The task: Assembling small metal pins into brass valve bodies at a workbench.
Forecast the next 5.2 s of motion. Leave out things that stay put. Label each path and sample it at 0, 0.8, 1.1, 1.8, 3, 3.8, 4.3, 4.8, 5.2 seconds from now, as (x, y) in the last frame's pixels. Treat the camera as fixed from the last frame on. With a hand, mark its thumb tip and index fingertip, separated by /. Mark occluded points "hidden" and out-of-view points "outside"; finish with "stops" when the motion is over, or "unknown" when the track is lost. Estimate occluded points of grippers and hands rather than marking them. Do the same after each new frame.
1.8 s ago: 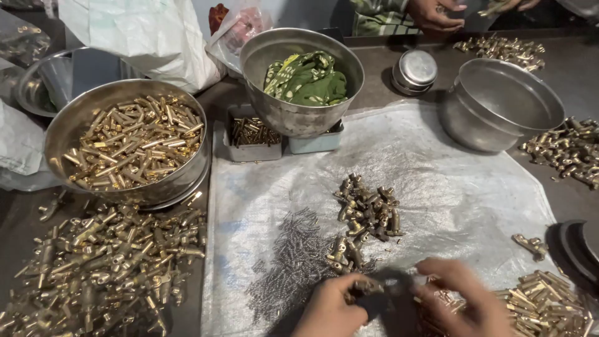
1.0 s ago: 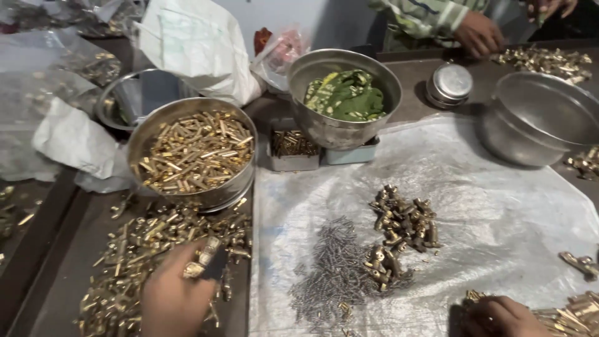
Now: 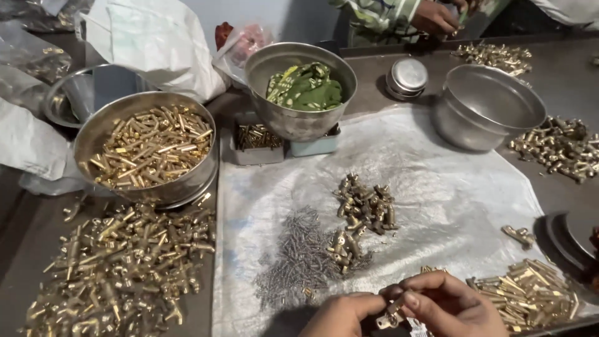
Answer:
brass valve body: (389, 318) outside outside (345, 302) hidden (360, 302) (352, 294) (350, 294) (360, 308)
left hand: (392, 334)/(397, 317) outside outside (340, 275)/(356, 304) (344, 302)/(362, 296) (352, 321)/(368, 305) (349, 319)/(361, 302) (347, 317)/(369, 303) (355, 330)/(372, 308)
right hand: (415, 297)/(411, 289) outside outside/(423, 303) (384, 266)/(385, 257) (355, 256)/(362, 243) (383, 301)/(378, 287) (439, 290)/(442, 278) (429, 294)/(436, 281) (390, 311)/(384, 299)

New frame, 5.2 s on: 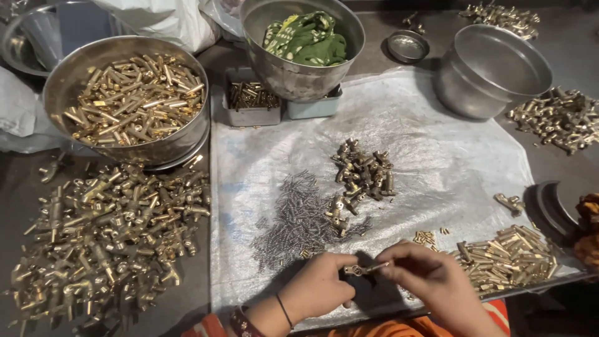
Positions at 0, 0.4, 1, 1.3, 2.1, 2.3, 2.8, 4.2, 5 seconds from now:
brass valve body: (355, 271) (356, 280) hidden hidden (335, 273) (330, 272) (334, 273) hidden hidden
brass valve body: (338, 221) (338, 221) (338, 221) (338, 221) (338, 221) (338, 221) (338, 221) (352, 258) (356, 263)
brass pin: (376, 268) (367, 278) hidden hidden hidden hidden hidden hidden hidden
left hand: (350, 291)/(366, 270) (353, 299)/(367, 289) (355, 300)/(366, 296) (341, 268)/(357, 263) (340, 248)/(357, 264) (330, 242)/(345, 253) (334, 251)/(348, 253) (354, 278)/(368, 261) (353, 286)/(367, 277)
right hand: (387, 273)/(381, 261) (379, 272)/(374, 269) (374, 291)/(371, 277) (377, 250)/(374, 240) (368, 240)/(366, 227) (366, 258)/(364, 245) (356, 265)/(355, 250) (465, 226)/(467, 214) (428, 260)/(425, 246)

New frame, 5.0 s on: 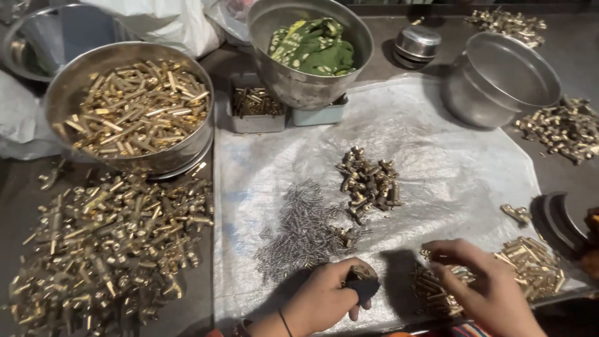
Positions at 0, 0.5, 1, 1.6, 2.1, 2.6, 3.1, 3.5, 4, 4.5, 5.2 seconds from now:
brass valve body: (361, 272) (357, 279) (355, 280) (358, 283) (360, 287) (353, 289) (339, 310) (337, 290) (334, 290) (333, 292) (338, 301)
brass pin: hidden hidden hidden hidden (375, 275) (370, 287) hidden hidden hidden hidden hidden
left hand: (357, 296)/(372, 288) (356, 301)/(372, 287) (358, 300)/(371, 289) (352, 306)/(371, 290) (355, 306)/(369, 288) (355, 308)/(366, 302) (366, 289)/(370, 305) (347, 267)/(362, 277) (345, 255)/(355, 268) (335, 258)/(342, 268) (351, 269)/(361, 280)
right hand: (434, 271)/(431, 257) (393, 274)/(391, 260) (469, 262)/(473, 250) (422, 278)/(415, 259) (392, 272)/(387, 261) (380, 286)/(376, 276) (373, 296)/(374, 260) (432, 254)/(427, 242) (389, 274)/(382, 257) (360, 280)/(362, 265) (365, 287)/(371, 275)

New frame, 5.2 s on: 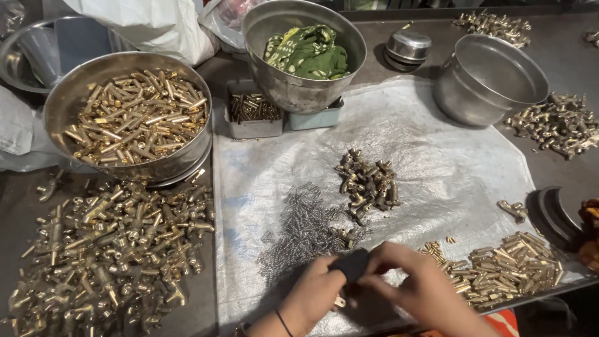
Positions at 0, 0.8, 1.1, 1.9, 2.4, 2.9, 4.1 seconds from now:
brass valve body: (341, 300) (366, 305) (353, 280) hidden hidden hidden hidden
brass valve body: (346, 236) (377, 232) (389, 231) (346, 258) (354, 267) (356, 287) (348, 267)
left hand: (352, 268)/(363, 278) (364, 322)/(371, 310) (359, 297)/(362, 284) (370, 276)/(375, 252) (357, 297)/(376, 272) (360, 303)/(367, 283) (355, 285)/(357, 265)
right hand: (367, 284)/(372, 272) (355, 237)/(348, 224) (406, 234)/(402, 224) (420, 291)/(409, 274) (400, 272)/(394, 259) (395, 283)/(383, 269) (463, 240)/(463, 227)

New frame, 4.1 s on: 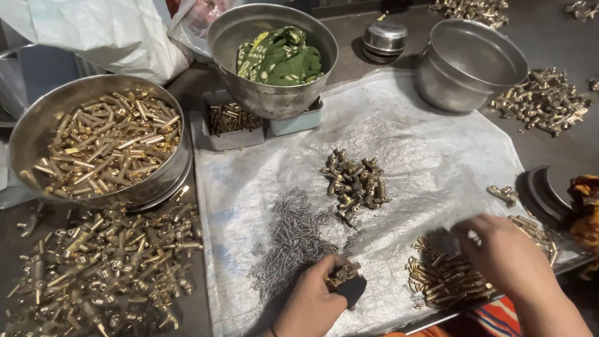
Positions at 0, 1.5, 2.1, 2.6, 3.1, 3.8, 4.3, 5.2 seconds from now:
brass valve body: (343, 274) (352, 281) (356, 283) (359, 291) (349, 295) (342, 321) (337, 304) (332, 298)
left hand: (352, 292)/(353, 272) (369, 296)/(374, 287) (359, 303)/(372, 284) (355, 311)/(371, 296) (362, 309)/(370, 297) (368, 294)/(370, 306) (350, 272)/(362, 287) (333, 266)/(350, 274)
right hand: (459, 234)/(458, 221) (433, 248)/(436, 235) (389, 276)/(390, 272) (389, 273)/(382, 266) (366, 291)/(368, 278) (371, 301)/(367, 290) (385, 223)/(382, 215) (356, 281)/(354, 268)

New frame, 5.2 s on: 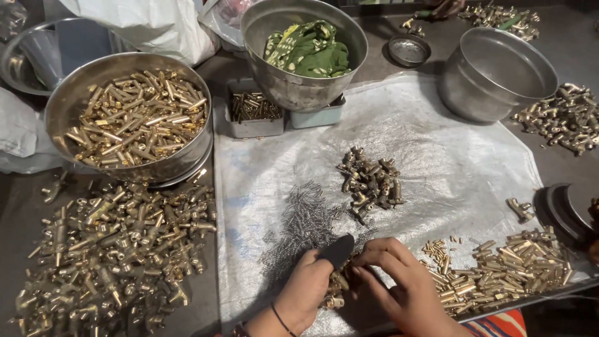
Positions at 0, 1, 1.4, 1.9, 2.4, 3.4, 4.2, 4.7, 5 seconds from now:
brass valve body: (519, 209) (519, 209) (519, 209) (519, 202) (487, 226) (388, 302) (357, 259) (368, 264) (365, 261)
brass valve body: hidden hidden hidden (377, 253) (363, 262) (372, 308) (343, 265) (353, 270) (350, 266)
left hand: (338, 258)/(355, 267) (308, 249)/(323, 219) (394, 266)/(404, 276) (379, 272)/(386, 254) (370, 271)/(379, 247) (387, 318)/(398, 288) (371, 274)/(375, 260) (362, 288)/(379, 266) (361, 287)/(373, 269)
right hand: (361, 274)/(360, 261) (538, 225)/(538, 222) (533, 233)/(532, 222) (511, 215)/(508, 199) (517, 212)/(513, 205) (371, 228)/(365, 213) (390, 241)/(394, 228) (392, 250)/(387, 234) (388, 257)/(382, 245)

